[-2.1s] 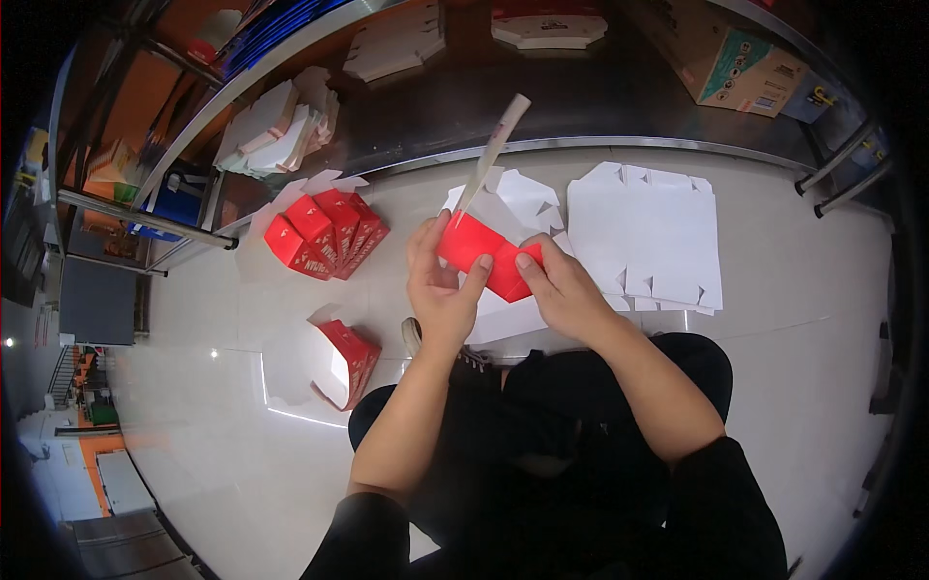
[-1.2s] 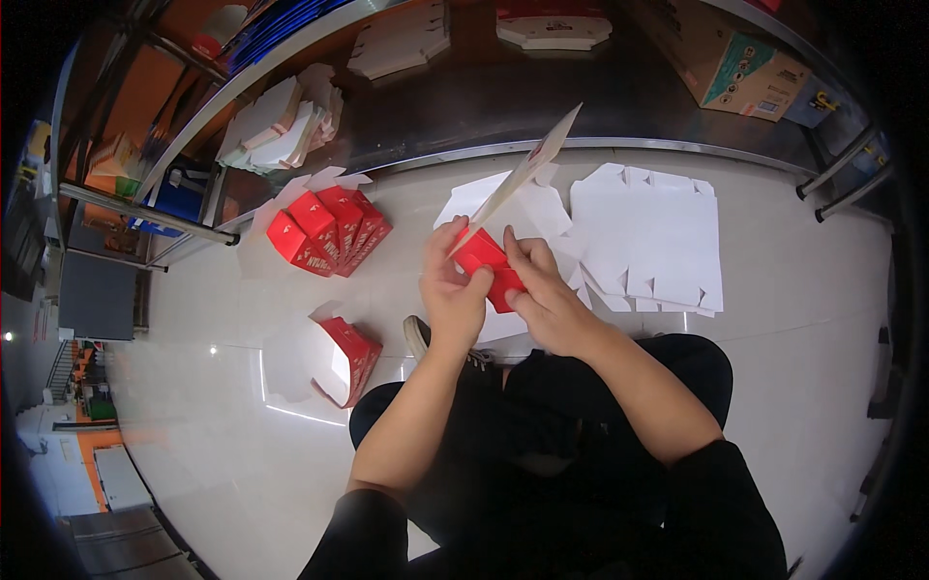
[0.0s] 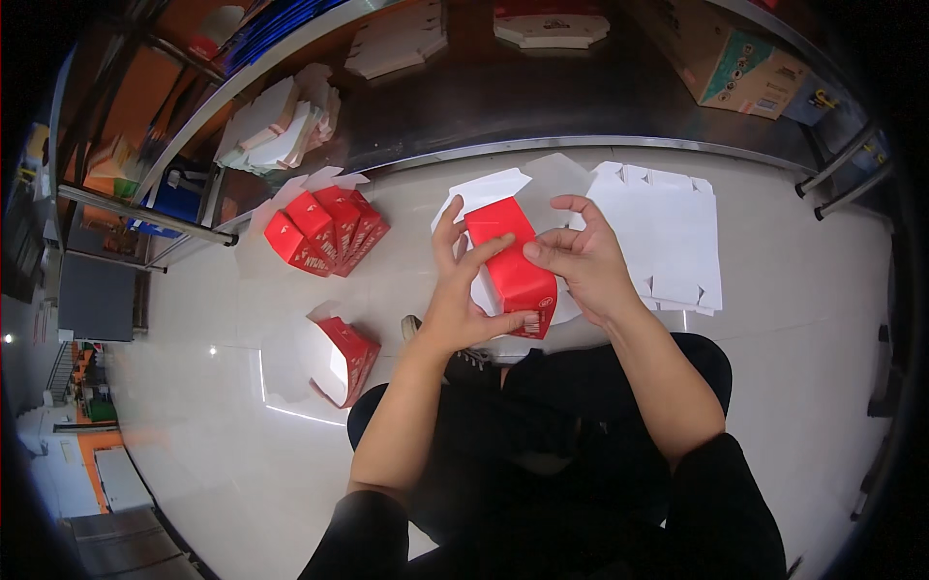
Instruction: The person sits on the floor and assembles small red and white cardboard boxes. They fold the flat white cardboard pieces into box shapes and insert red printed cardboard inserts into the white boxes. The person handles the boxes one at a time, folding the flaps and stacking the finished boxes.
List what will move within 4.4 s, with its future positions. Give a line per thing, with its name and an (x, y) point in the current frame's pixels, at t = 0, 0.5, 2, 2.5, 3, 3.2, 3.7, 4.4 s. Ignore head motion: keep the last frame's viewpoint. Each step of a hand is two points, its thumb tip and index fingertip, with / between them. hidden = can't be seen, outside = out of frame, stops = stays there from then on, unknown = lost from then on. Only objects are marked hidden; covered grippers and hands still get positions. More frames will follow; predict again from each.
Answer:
red and white cardboard box: (515, 254) (517, 269) (546, 256) (534, 265) (497, 220) (533, 229) (517, 264) (518, 280)
left hand: (529, 315)/(511, 233) (520, 297)/(505, 238) (503, 269)/(504, 260) (541, 296)/(493, 213) (481, 249)/(449, 205) (535, 315)/(486, 216) (516, 286)/(484, 232) (490, 262)/(484, 247)
right hand: (531, 246)/(533, 217) (523, 271)/(520, 256) (524, 270)/(555, 230) (535, 249)/(571, 195) (528, 250)/(513, 247) (540, 238)/(531, 223) (530, 267)/(511, 254) (547, 242)/(539, 245)

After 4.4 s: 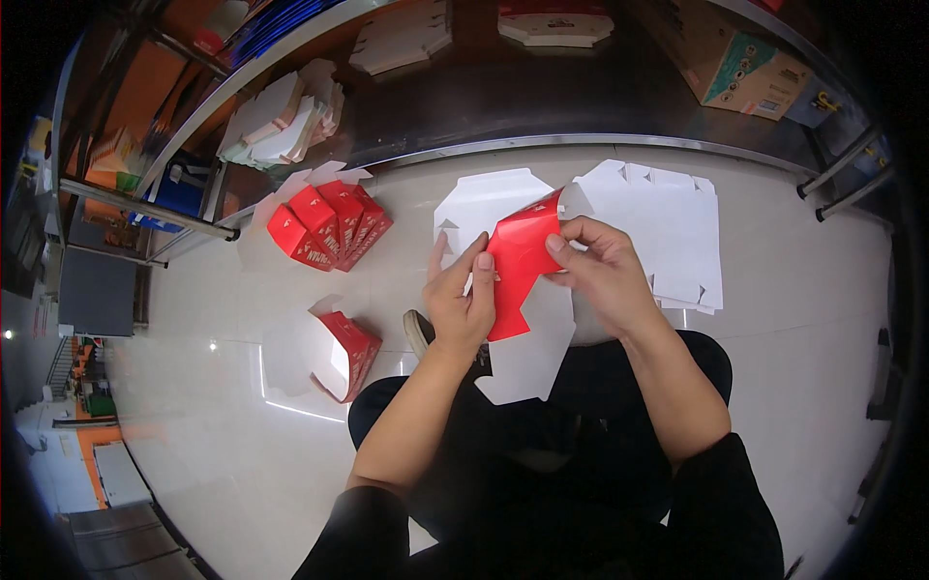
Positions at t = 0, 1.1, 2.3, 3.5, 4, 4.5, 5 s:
red and white cardboard box: (523, 275) (515, 283) (515, 256) (521, 222) (530, 229) (542, 229) (495, 227)
left hand: (495, 257)/(489, 242) (499, 274)/(498, 257) (492, 275)/(473, 246) (467, 246)/(440, 218) (484, 254)/(450, 207) (514, 279)/(500, 217) (428, 237)/(396, 199)
right hand: (552, 238)/(544, 240) (519, 297)/(519, 284) (538, 263)/(561, 216) (538, 300)/(534, 299) (530, 271)/(542, 269) (529, 271)/(536, 265) (540, 294)/(532, 292)

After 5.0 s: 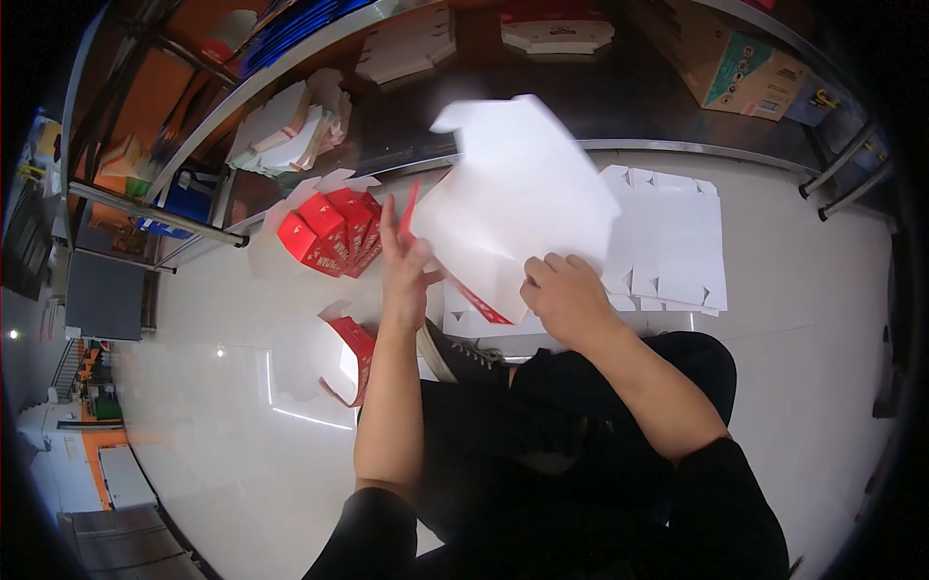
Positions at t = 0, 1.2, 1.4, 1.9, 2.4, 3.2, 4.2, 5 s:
red and white cardboard box: (501, 232) (509, 227) (507, 232) (515, 233) (511, 235) (324, 308) (333, 360) (296, 378)
left hand: (436, 242)/(405, 205) (497, 250)/(457, 218) (497, 254)/(471, 226) (504, 266)/(482, 228) (497, 256)/(488, 233) (281, 344)/(286, 331) (334, 387)/(322, 385) (301, 349)/(277, 336)
right hand: (546, 297)/(537, 295) (534, 272)/(518, 254) (542, 259)/(535, 247) (534, 260)/(529, 244) (535, 266)/(530, 249) (558, 232)/(562, 202) (553, 260)/(560, 235) (575, 251)/(576, 234)

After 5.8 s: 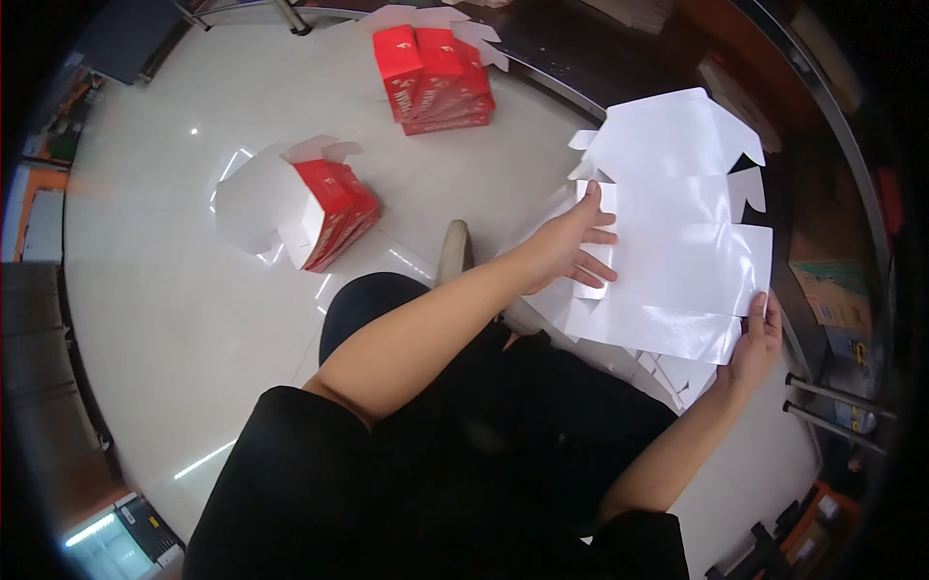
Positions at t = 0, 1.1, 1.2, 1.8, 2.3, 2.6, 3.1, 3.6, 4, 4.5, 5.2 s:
red and white cardboard box: (671, 239) (651, 212) (656, 214) (668, 234) (660, 219) (655, 221) (666, 229) (646, 221) (639, 265) (652, 265) (614, 291)
left hand: (596, 184)/(608, 221) (588, 184)/(605, 217) (602, 194)/(612, 224) (595, 224)/(579, 229) (600, 199)/(573, 215) (603, 201)/(578, 215) (602, 206)/(594, 224) (608, 282)/(603, 200) (602, 296)/(629, 225) (629, 270)/(639, 219) (615, 260)/(631, 239)
right hand: (764, 297)/(760, 290) (718, 274)/(710, 271) (717, 272)/(704, 268) (658, 317)/(669, 296) (664, 294)/(665, 286) (672, 286)/(666, 290) (697, 280)/(691, 276) (708, 271)/(708, 271) (675, 269)/(683, 252) (653, 269)/(666, 261) (629, 283)/(637, 263)

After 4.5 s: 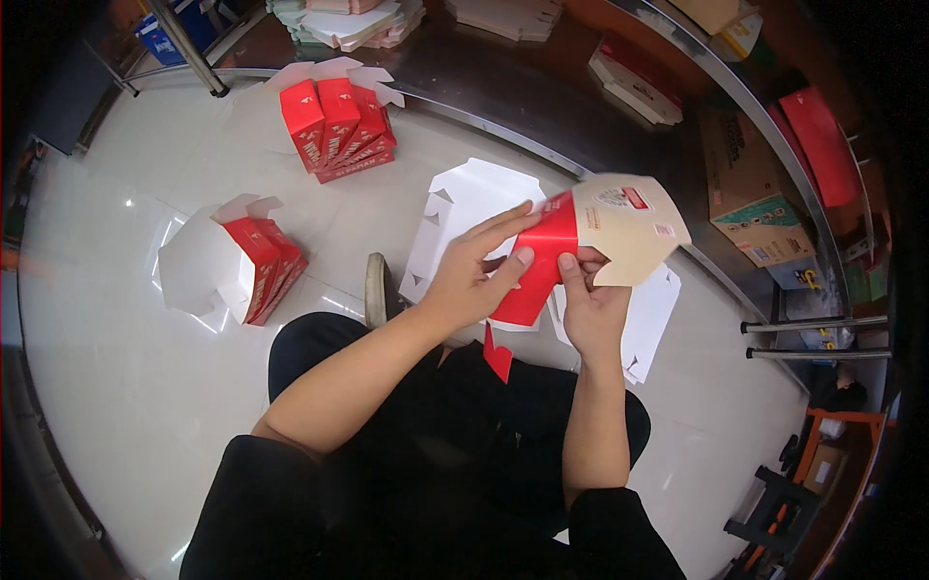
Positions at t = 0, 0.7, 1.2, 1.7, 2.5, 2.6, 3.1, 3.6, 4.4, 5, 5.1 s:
red and white cardboard box: (555, 254) (523, 285) (554, 255) (548, 263) (533, 247) (533, 248) (550, 230) (505, 185) (527, 211) (531, 217) (535, 227)
left hand: (532, 263)/(532, 216) (518, 257)/(528, 235) (532, 291)/(527, 219) (524, 302)/(530, 223) (461, 256)/(444, 183) (461, 256)/(446, 186) (507, 267)/(502, 203) (472, 216)/(451, 190) (498, 250)/(484, 202) (502, 252)/(490, 206) (508, 256)/(499, 205)
right hand: (559, 258)/(570, 248) (536, 275)/(542, 256) (584, 247)/(581, 235) (589, 246)/(578, 231) (491, 264)/(507, 255) (484, 265)/(493, 254) (511, 274)/(509, 248) (528, 278)/(529, 263) (525, 256)/(536, 261) stops

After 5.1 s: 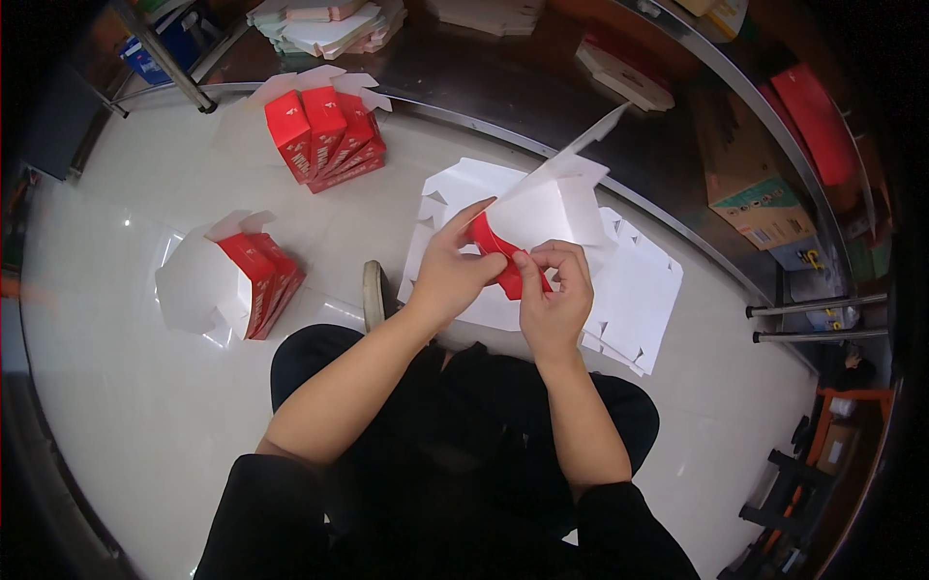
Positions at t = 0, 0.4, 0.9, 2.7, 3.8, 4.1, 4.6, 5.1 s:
red and white cardboard box: (530, 225) (521, 230) (535, 242) (544, 264) (533, 271) (531, 267) (520, 261) (515, 267)
left hand: (504, 257)/(492, 205) (513, 262)/(479, 189) (507, 300)/(509, 185) (518, 287)/(517, 219) (523, 285)/(515, 220) (521, 287)/(513, 214) (504, 272)/(495, 216) (512, 262)/(503, 210)
right hand: (522, 255)/(533, 260) (524, 258)/(534, 233) (534, 262)/(541, 234) (564, 252)/(566, 225) (544, 255)/(583, 199) (544, 256)/(584, 196) (542, 257)/(573, 233) (527, 257)/(552, 244)

